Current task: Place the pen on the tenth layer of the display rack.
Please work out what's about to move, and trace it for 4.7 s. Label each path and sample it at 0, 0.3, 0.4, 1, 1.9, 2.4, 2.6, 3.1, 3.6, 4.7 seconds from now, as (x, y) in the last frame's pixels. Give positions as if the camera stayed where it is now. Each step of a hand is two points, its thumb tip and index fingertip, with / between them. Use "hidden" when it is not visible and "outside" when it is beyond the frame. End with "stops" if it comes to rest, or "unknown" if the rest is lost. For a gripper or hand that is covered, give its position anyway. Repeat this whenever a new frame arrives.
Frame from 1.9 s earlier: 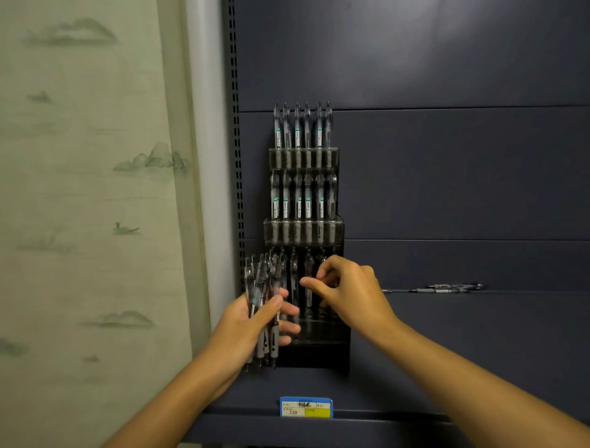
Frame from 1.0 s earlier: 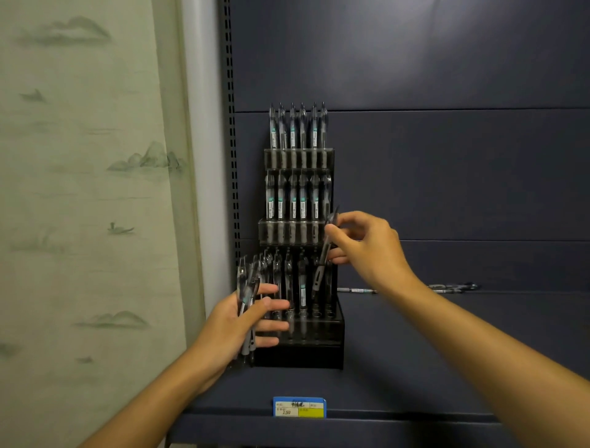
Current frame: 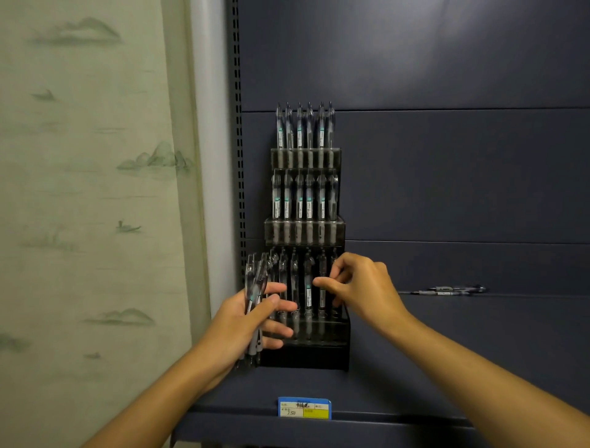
clear gel pen with grey grip: (257, 303) (272, 300) (276, 296) (312, 247) (339, 280) (335, 290) stops
clear gel pen with grey grip: hidden hidden hidden hidden (264, 309) (262, 321) (267, 314) (267, 319) (285, 242) (269, 290)
clear gel pen with grey grip: hidden hidden hidden hidden hidden (255, 322) (259, 314) (259, 318) (203, 318) (219, 320)
clear gel pen with grey grip: (249, 309) (266, 306) (268, 307) (261, 312) (256, 311) (251, 322) (253, 314) (250, 318) (193, 320) (209, 322)
left hand: (277, 295)/(286, 285) (292, 289)/(302, 291) (296, 290)/(304, 298) (285, 297)/(294, 292) (277, 292)/(288, 288) (272, 303)/(284, 297) (274, 297)/(287, 291) (273, 299)/(288, 301) (216, 300)/(234, 293) (234, 301)/(252, 295)
right hand: (311, 278)/(333, 282) (274, 276)/(287, 279) (275, 275)/(289, 276) (322, 216)/(323, 224) (337, 255)/(342, 255) (330, 276)/(344, 274) (322, 262)/(338, 269) (269, 284)/(267, 287) (293, 216)/(291, 217) (256, 275)/(265, 278)

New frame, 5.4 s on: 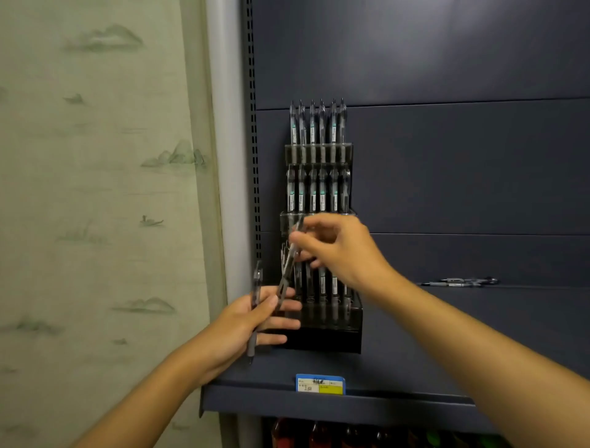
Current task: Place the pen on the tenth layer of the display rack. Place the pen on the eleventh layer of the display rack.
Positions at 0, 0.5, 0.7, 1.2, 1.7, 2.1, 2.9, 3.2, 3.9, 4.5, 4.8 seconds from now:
clear gel pen with grey grip: (290, 261) (310, 253) (304, 265) (298, 278) (299, 278) (299, 278) (299, 278) (299, 278) (299, 278) hidden hidden
clear gel pen with grey grip: (254, 309) (224, 304) (228, 310) (235, 312) (247, 313) (289, 310) (319, 263) (313, 271) (313, 279) hidden hidden
left hand: (276, 293)/(292, 290) (244, 288)/(260, 286) (247, 293)/(264, 291) (255, 297)/(271, 294) (267, 295)/(284, 293) (309, 300)/(326, 294) (276, 307)/(290, 302) (280, 310)/(294, 304) (347, 313)/(362, 305) (431, 300)/(434, 289) (393, 288)/(391, 275)
right hand: (292, 234)/(290, 234) (312, 225)/(313, 219) (303, 238)/(306, 231) (291, 257)/(306, 258) (290, 267)/(311, 263) (285, 285)/(283, 273) (319, 237)/(323, 229) (311, 241)/(314, 233) (359, 250)/(369, 258) (485, 285)/(479, 276) (480, 284)/(472, 277)

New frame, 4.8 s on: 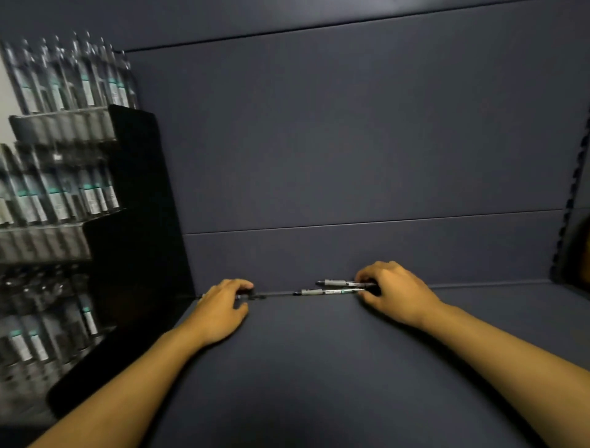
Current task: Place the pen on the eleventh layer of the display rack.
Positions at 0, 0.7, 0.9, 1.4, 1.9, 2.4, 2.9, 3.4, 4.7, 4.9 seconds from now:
clear gel pen with grey grip: (347, 284) (346, 290) (335, 291) (336, 294) (329, 284) (329, 257) (332, 285) (335, 279) outside outside
clear gel pen with grey grip: (330, 292) (347, 297) (337, 299) (335, 299) (332, 290) (327, 275) (330, 287) (328, 282) outside outside
clear gel pen with grey grip: (235, 297) (317, 312) (325, 307) (328, 304) (328, 297) (323, 278) (326, 290) (317, 284) outside outside
left hand: (247, 304)/(253, 285) (329, 309)/(336, 301) (337, 306)/(334, 282) (335, 304)/(327, 291) (327, 297)/(320, 296) (339, 281)/(347, 258) (337, 292)/(342, 264) (337, 277)/(355, 270) outside outside
right hand: (359, 291)/(356, 279) (350, 299)/(339, 292) (355, 295)/(338, 291) (357, 290)/(350, 281) (362, 264)/(356, 259) (296, 254)/(301, 247) (306, 269)/(306, 262) (305, 261)/(310, 256) outside outside

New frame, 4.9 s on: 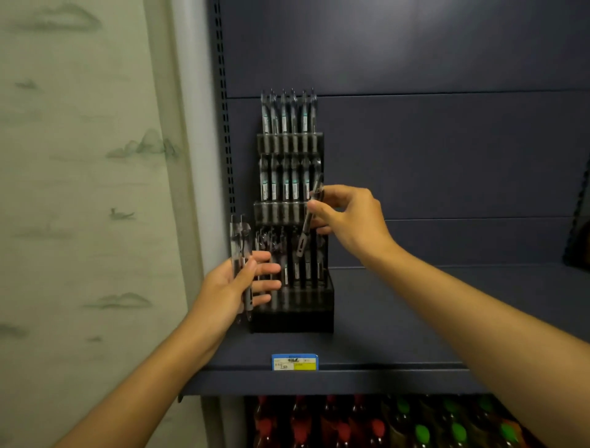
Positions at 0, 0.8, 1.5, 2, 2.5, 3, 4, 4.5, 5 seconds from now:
clear gel pen with grey grip: (309, 220) (296, 263) hidden hidden (297, 265) stops
clear gel pen with grey grip: (246, 270) (245, 285) (274, 281) (289, 263) (320, 242) (310, 260) stops
clear gel pen with grey grip: (236, 270) (235, 285) (263, 282) (263, 289) (238, 290) (242, 287) (289, 276) (334, 233) (325, 257)
left hand: (252, 259)/(269, 255) (251, 278)/(265, 274) (278, 275)/(294, 270) (276, 285)/(293, 281) (250, 286)/(267, 282) (255, 283)/(272, 281) (305, 279)/(316, 268) (273, 292)/(284, 285) (275, 299)/(285, 292)
right hand: (311, 201)/(312, 198) (291, 250)/(303, 249) (270, 253)/(270, 247) (290, 237)/(295, 237) (321, 216)/(324, 213) (308, 245)/(312, 243) (283, 259)/(287, 252) (335, 211)/(335, 206) (324, 239)/(327, 230)

